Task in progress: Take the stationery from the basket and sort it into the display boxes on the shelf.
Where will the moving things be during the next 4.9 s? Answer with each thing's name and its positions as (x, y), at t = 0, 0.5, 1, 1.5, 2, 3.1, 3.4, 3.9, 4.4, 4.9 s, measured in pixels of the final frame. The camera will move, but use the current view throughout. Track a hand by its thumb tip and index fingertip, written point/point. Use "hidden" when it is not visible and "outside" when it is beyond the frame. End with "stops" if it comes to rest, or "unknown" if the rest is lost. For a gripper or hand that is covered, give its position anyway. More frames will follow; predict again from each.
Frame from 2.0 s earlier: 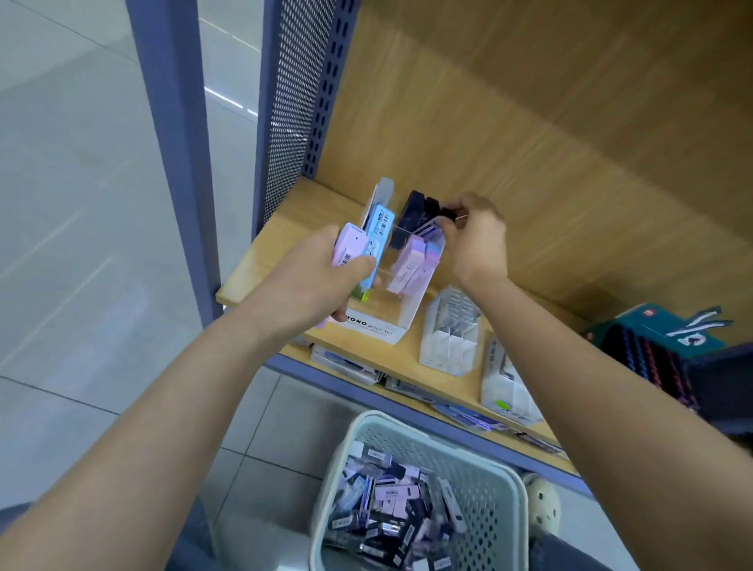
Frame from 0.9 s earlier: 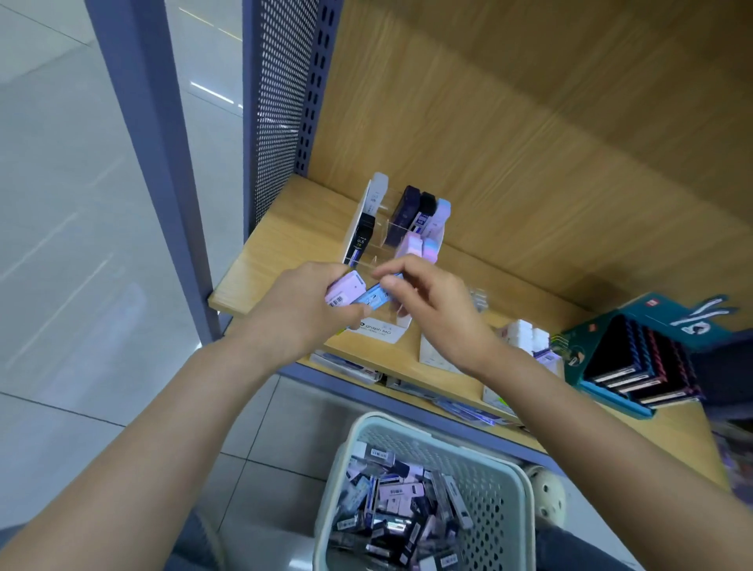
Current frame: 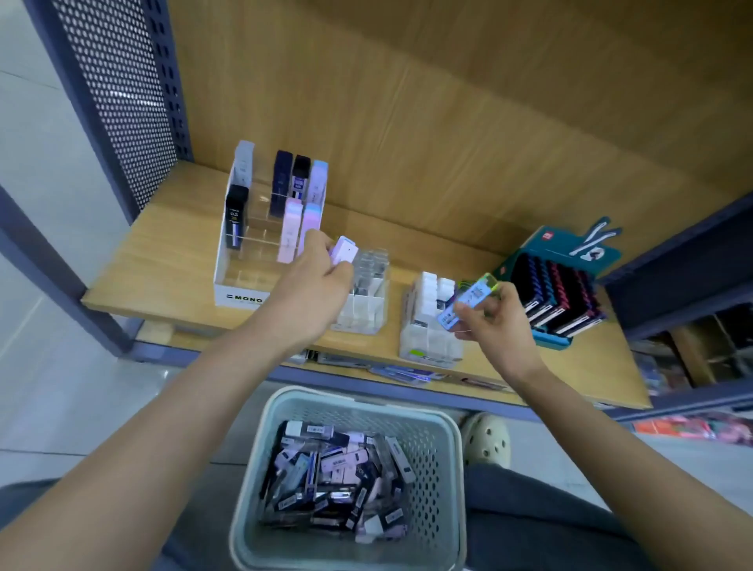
pink lead case with barcode: (342, 253) (390, 272) (400, 294) (420, 308) (428, 303) (331, 238) (311, 225) (306, 238) stops
purple lead case with green cap: hidden hidden hidden (407, 302) (389, 280) (225, 243) (207, 233) (226, 240) (253, 274) (332, 317)
left hand: (343, 263)/(340, 262) (393, 279)/(390, 278) (414, 291)/(407, 290) (427, 306)/(415, 307) (419, 294)/(411, 283) (244, 240)/(245, 246) (222, 236)/(222, 241) (214, 245)/(234, 238) (250, 276)/(251, 273) (338, 320)/(339, 319)
right hand: (457, 301)/(477, 299) (471, 297)/(478, 294) (467, 299)/(469, 294) (442, 291)/(432, 301) (450, 320)/(457, 322) (316, 250)/(330, 235) (311, 211)/(315, 211) (315, 217)/(314, 216) (313, 228)/(304, 223) (356, 324)/(359, 321)

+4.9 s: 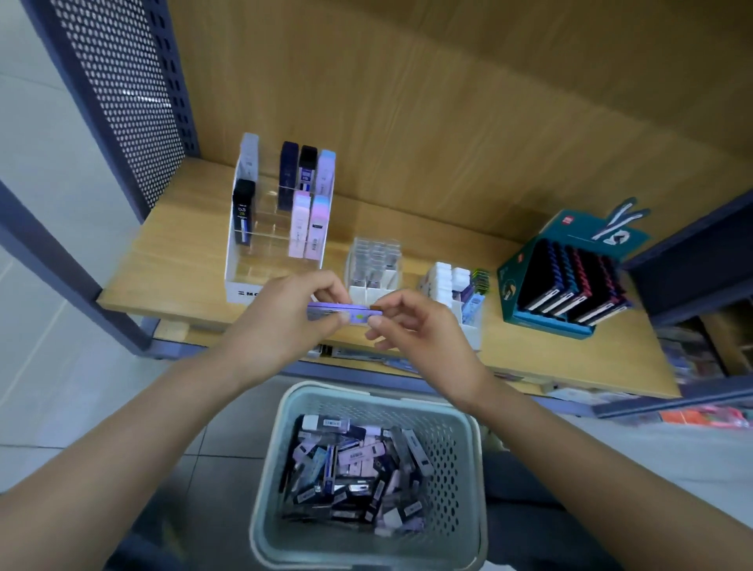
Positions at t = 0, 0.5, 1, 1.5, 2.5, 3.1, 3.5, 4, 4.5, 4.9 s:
purple lead case with green cap: (344, 312) (503, 297) (479, 307) stops
blue lead case with green cap: hidden hidden hidden hidden hidden hidden hidden hidden (331, 453) (353, 453)
left hand: (350, 315)/(351, 314) (450, 329)/(456, 311) (425, 372)/(443, 347) (425, 373)/(443, 350) (415, 370)/(437, 346) (378, 405)/(391, 382) (341, 478)/(338, 439) (345, 481)/(332, 471) (336, 459)/(332, 445) (379, 449)/(377, 460)
right hand: (368, 319)/(372, 316) (530, 289)/(530, 290) (492, 291)/(486, 290) (487, 293)/(486, 291) (483, 298)/(479, 290) (461, 356)/(457, 340) (407, 497)/(383, 474) (391, 522)/(383, 496) (394, 476)/(393, 464) (385, 457)/(384, 457)

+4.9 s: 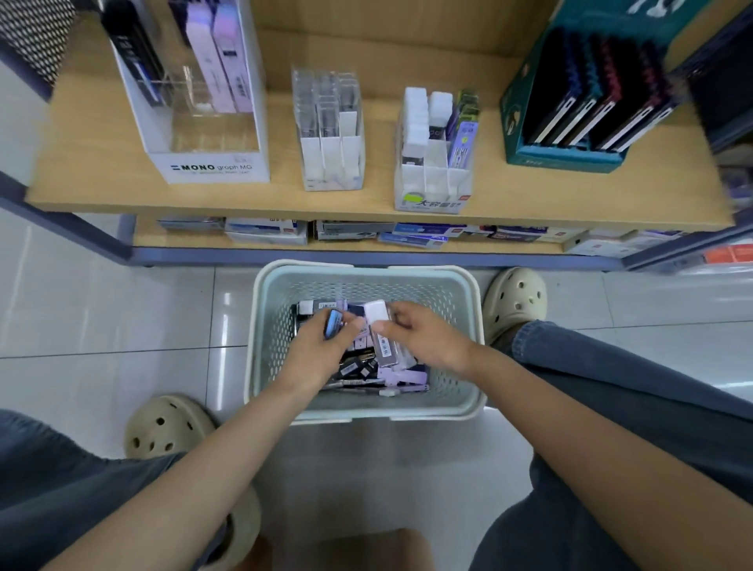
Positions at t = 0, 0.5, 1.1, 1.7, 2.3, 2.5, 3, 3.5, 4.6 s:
blue lead case with green cap: (333, 323) (290, 287) (134, 147) (109, 47) (109, 65) (117, 72) (132, 81) (134, 82) (152, 86)
grey lead case with white cap: (381, 332) (340, 319) (219, 212) (187, 106) (180, 114) (183, 120) (196, 128) (190, 131) (201, 137)
clear lead case: hidden (377, 319) (351, 218) (351, 93) (316, 91) (332, 94) (328, 122) (322, 121) (309, 140)
left hand: (361, 316)/(358, 326) (323, 268)/(324, 292) (186, 125)/(179, 173) (157, 29)/(157, 55) (153, 36)/(146, 49) (166, 47)/(152, 59) (173, 56)/(170, 68) (174, 59)/(171, 76) (177, 58)/(196, 71)
right hand: (368, 323)/(373, 325) (359, 302)/(343, 292) (329, 179)/(316, 199) (317, 68)/(325, 93) (282, 86)/(296, 105) (302, 97)/(303, 91) (307, 119)/(315, 117) (321, 99)/(321, 102) (307, 129)/(308, 125)

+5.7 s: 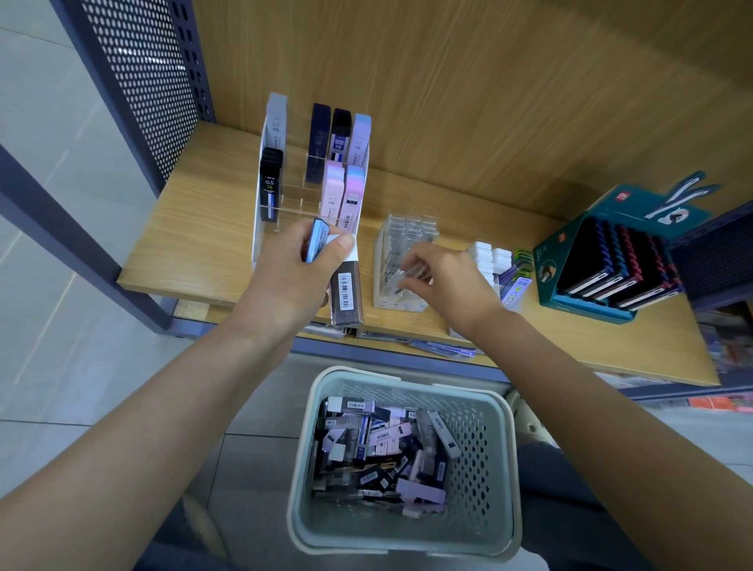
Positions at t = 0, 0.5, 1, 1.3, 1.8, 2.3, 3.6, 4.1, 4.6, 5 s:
blue lead case with green cap: (316, 240) (316, 241) (321, 242) (365, 251) (396, 258) (431, 268) (451, 316) (495, 333) (548, 284) (519, 293)
grey lead case with white cap: (345, 284) (346, 285) (354, 286) (395, 300) (538, 264) (514, 268) (501, 268) stops
left hand: (348, 224)/(356, 227) (348, 224)/(353, 229) (357, 227)/(355, 235) (401, 242)/(397, 251) (405, 258)/(409, 262) (439, 264)/(453, 270) (443, 313)/(441, 304) (492, 304)/(491, 293) (487, 291)/(495, 274) (479, 287)/(488, 276)
right hand: (400, 278)/(402, 265) (399, 265)/(391, 250) (380, 271)/(367, 292) (390, 321)/(402, 323) (522, 279)/(527, 272) (522, 257)/(520, 256) (480, 308)/(484, 315) (483, 335)/(508, 330) (568, 267)/(561, 269) (523, 290)/(521, 284)

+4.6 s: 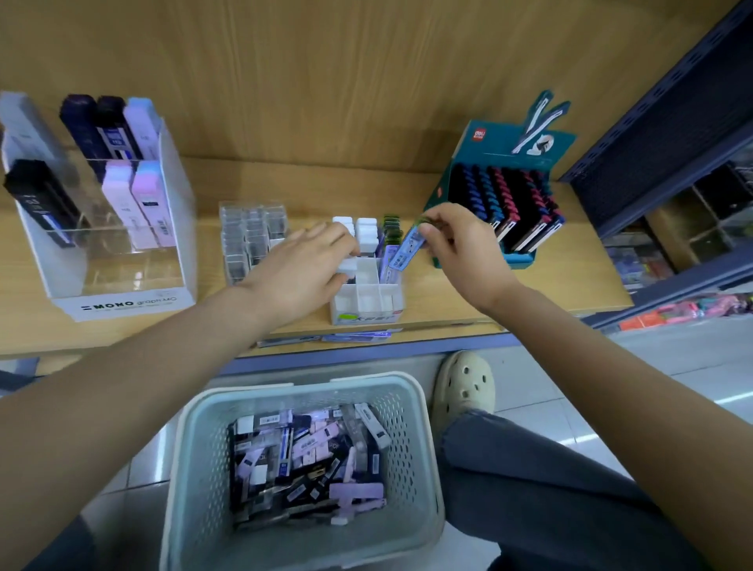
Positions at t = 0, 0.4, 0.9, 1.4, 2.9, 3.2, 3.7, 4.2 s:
blue lead case with green cap: (408, 246) (390, 263) stops
translucent pale grey lead case: hidden hidden hidden hidden (257, 460) (230, 436) (205, 437) hidden
lilac lead case: hidden hidden hidden hidden (331, 438) (320, 442) (308, 478) (335, 447)
left hand: (347, 269)/(355, 248) (340, 266)/(349, 252) (344, 266)/(353, 252) (304, 304)/(324, 279) (269, 453)/(269, 458) (249, 430)/(252, 431) (220, 427)/(231, 439) (213, 443)/(202, 490)
right hand: (424, 223)/(420, 227) (394, 259)/(391, 252) (394, 247)/(397, 238) (406, 290)/(391, 267) (328, 430)/(329, 434) (308, 462)/(315, 424) (304, 493)/(319, 493) (326, 454)/(333, 447)

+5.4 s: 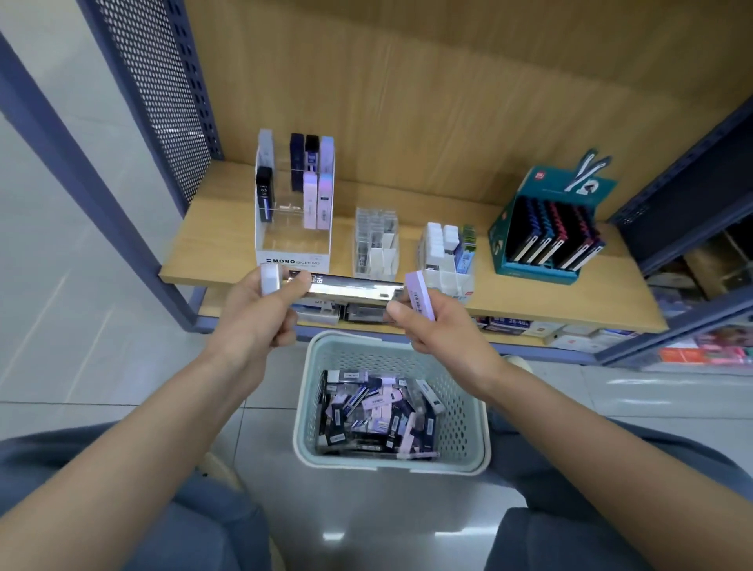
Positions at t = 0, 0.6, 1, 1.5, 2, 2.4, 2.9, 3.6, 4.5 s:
translucent pale grey lead case: (271, 278) (413, 258) (506, 215) (533, 216) (549, 205) (550, 199) (553, 199) (542, 198) (508, 181)
lilac lead case: (419, 297) (567, 216) (670, 199) (647, 189) (591, 199) (576, 205) (572, 205) (571, 207) (547, 183)
long black lead case with gold side: (347, 288) (490, 242) (623, 213) (609, 201) (574, 215) (561, 221) (558, 223) hidden hidden
left hand: (308, 271)/(300, 276) (432, 253)/(432, 264) (503, 212)/(506, 221) (532, 212)/(534, 221) (548, 202)/(549, 210) (547, 196)/(552, 202) (552, 196)/(555, 202) (541, 196)/(545, 201) (523, 177)/(513, 184)
right hand: (389, 301)/(391, 315) (528, 213)/(530, 214) (649, 195)/(652, 197) (638, 187)/(638, 183) (592, 203)/(587, 197) (579, 210)/(575, 203) (584, 214)/(573, 201) (563, 211)/(571, 216) (523, 188)/(526, 187)

